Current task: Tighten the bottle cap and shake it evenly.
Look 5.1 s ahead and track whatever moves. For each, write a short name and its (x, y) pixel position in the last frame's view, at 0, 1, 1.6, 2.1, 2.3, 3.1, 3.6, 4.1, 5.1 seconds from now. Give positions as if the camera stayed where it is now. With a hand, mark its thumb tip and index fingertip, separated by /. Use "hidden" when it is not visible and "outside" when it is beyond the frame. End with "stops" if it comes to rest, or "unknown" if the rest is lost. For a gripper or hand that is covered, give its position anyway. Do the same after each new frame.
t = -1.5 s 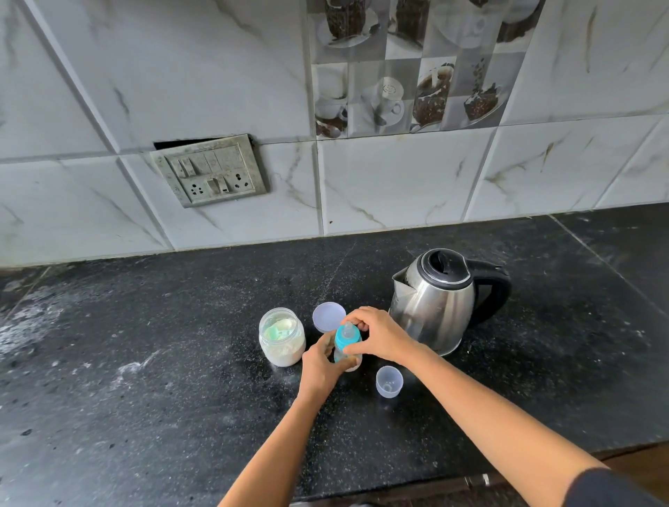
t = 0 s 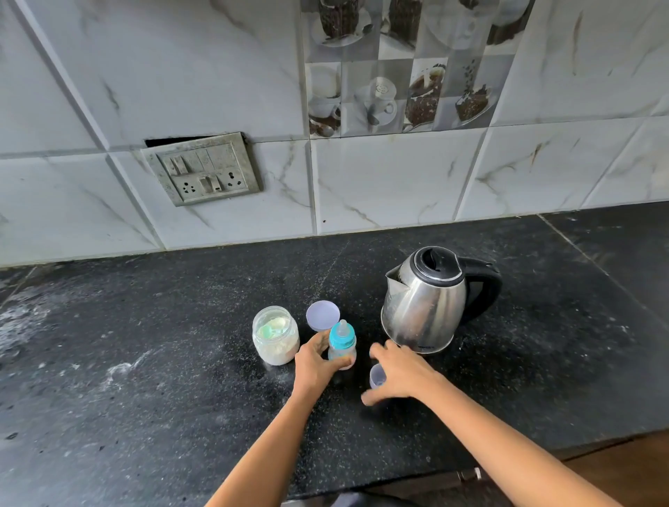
baby bottle with teal collar: (342, 347) (341, 349) (340, 350) (346, 336) (347, 336) (352, 291) (334, 290) (354, 298) (358, 301)
clear plastic bottle cap: (378, 376) (342, 330) (339, 332) (340, 299) (341, 297) (335, 270) (331, 251) (365, 272) (354, 260)
left hand: (352, 363)/(339, 335) (354, 359)/(339, 335) (353, 361)/(341, 338) (352, 337)/(344, 328) (350, 330)/(343, 329) (314, 390)/(309, 377) (315, 393)/(315, 372) (321, 389)/(315, 369) (332, 386)/(319, 363)
right hand: (363, 398)/(375, 358) (342, 345)/(334, 320) (339, 347)/(332, 320) (354, 309)/(346, 290) (349, 322)/(346, 292) (354, 267)/(338, 277) (350, 254)/(315, 260) (374, 263)/(347, 276) (359, 258)/(338, 273)

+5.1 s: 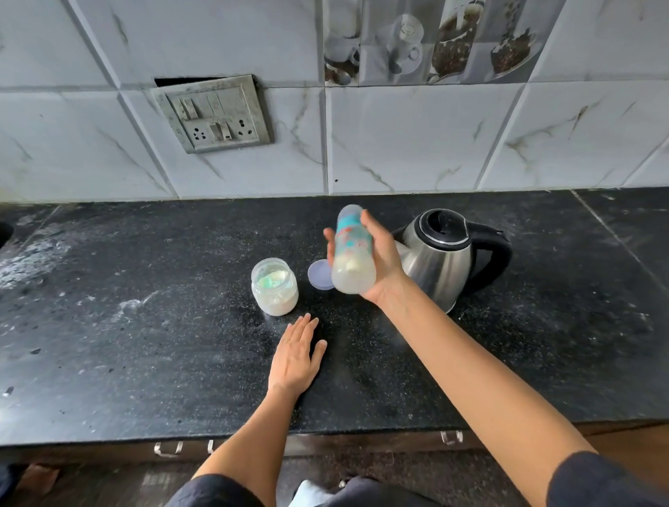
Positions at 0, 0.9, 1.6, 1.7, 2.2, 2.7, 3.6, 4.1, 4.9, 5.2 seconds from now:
baby bottle with teal collar: (352, 256) (356, 251) (368, 257) (353, 275) (364, 256) (377, 238) (359, 251) (373, 238) (370, 230) (368, 231)
clear plastic bottle cap: (351, 213) (369, 211) (384, 219) (361, 226) (378, 211) (395, 190) (369, 199) (394, 191) (391, 178) (388, 179)
right hand: (357, 211)/(335, 226) (374, 210)/(345, 221) (391, 219)/(362, 231) (371, 228)/(350, 237) (385, 214)/(354, 226) (401, 194)/(367, 205) (386, 193)/(351, 207) (404, 184)/(365, 207) (402, 170)/(362, 196) (401, 172)/(359, 195)

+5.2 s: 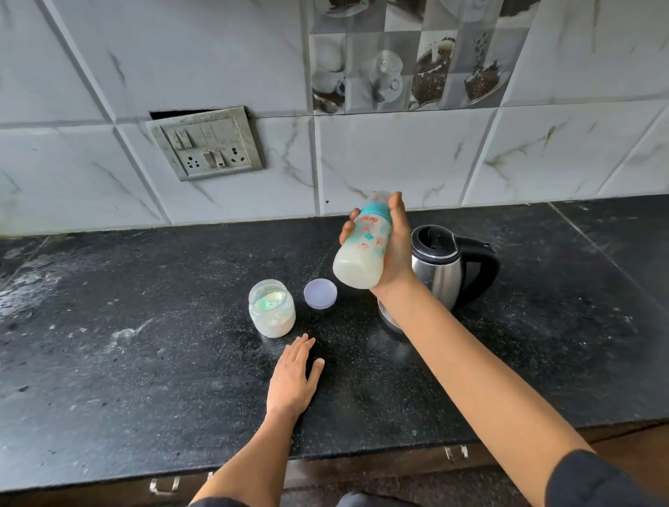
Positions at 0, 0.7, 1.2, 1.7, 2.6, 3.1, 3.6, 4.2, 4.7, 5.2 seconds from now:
baby bottle with teal collar: (364, 248) (348, 271) (349, 265) (355, 252) (355, 262) (355, 259) (351, 278) (354, 269) (359, 262) (364, 253)
clear plastic bottle cap: (379, 199) (355, 212) (357, 207) (369, 203) (367, 205) (368, 202) (348, 220) (354, 209) (362, 202) (376, 204)
right hand: (391, 192)/(354, 214) (374, 208)/(342, 223) (374, 204)/(345, 220) (375, 201)/(344, 217) (381, 202)/(351, 220) (370, 195)/(348, 213) (360, 214)/(334, 234) (366, 204)/(338, 222) (376, 197)/(348, 221) (384, 198)/(355, 220)

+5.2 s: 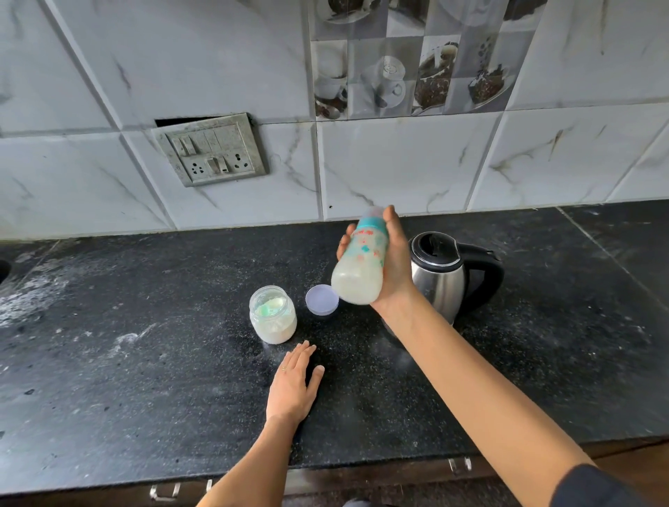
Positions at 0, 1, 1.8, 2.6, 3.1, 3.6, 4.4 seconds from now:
baby bottle with teal collar: (362, 261) (347, 290) (354, 269) (350, 256) (344, 271) (338, 275) (332, 287)
clear plastic bottle cap: (374, 212) (347, 226) (357, 206) (364, 202) (350, 208) (343, 213) (333, 222)
right hand: (382, 206)/(353, 229) (360, 219)/(328, 233) (373, 203)/(343, 227) (371, 195)/(337, 220) (361, 202)/(323, 220) (358, 206)/(324, 233) (347, 215)/(313, 245)

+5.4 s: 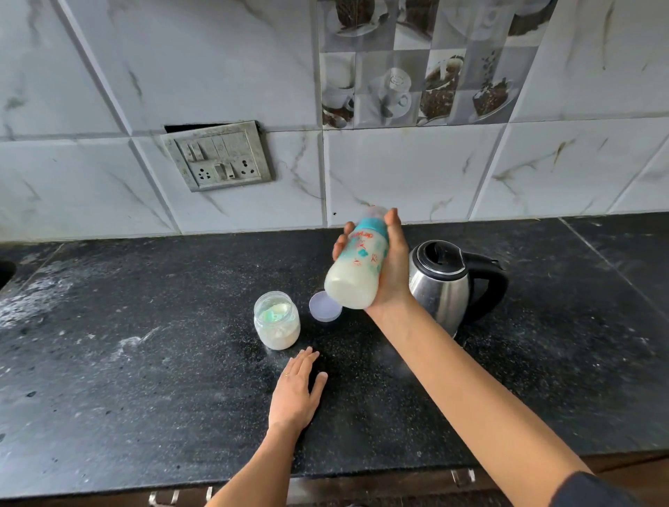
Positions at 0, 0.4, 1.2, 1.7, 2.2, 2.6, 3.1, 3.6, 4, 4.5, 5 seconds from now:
baby bottle with teal collar: (358, 263) (344, 289) (354, 265) (357, 260) (355, 267) (349, 279) (355, 265) (355, 255) (348, 287) (360, 255) (357, 261)
clear plastic bottle cap: (375, 213) (349, 226) (370, 212) (377, 206) (374, 214) (359, 217) (374, 205) (378, 199) (355, 223) (383, 202) (374, 202)
right hand: (384, 209)/(349, 226) (365, 221)/(329, 239) (380, 207)/(345, 224) (385, 203)/(350, 220) (383, 212)/(347, 231) (375, 214)/(341, 225) (380, 203)/(348, 216) (384, 195)/(349, 209) (370, 217)/(338, 232) (388, 195)/(353, 213) (384, 199)/(347, 217)

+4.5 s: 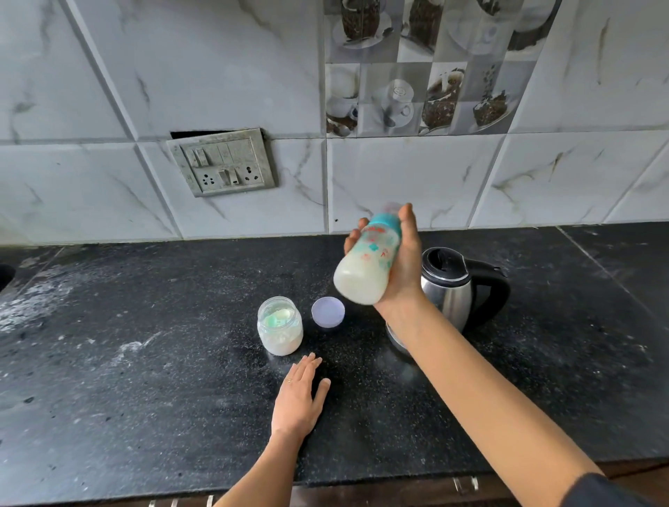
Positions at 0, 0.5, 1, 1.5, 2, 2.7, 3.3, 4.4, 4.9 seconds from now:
baby bottle with teal collar: (368, 260) (365, 267) (357, 284) (352, 294) (368, 269) (353, 279) (362, 274) (361, 265) (369, 253)
clear plastic bottle cap: (391, 209) (382, 209) (368, 220) (357, 234) (387, 217) (362, 216) hidden (381, 212) (381, 212)
right hand: (396, 202)/(362, 219) (392, 206)/(357, 223) (382, 216)/(354, 221) (366, 225)/(337, 244) (393, 210)/(360, 231) (373, 210)/(345, 219) (375, 235)/(347, 249) (385, 202)/(367, 213) (386, 199)/(358, 221)

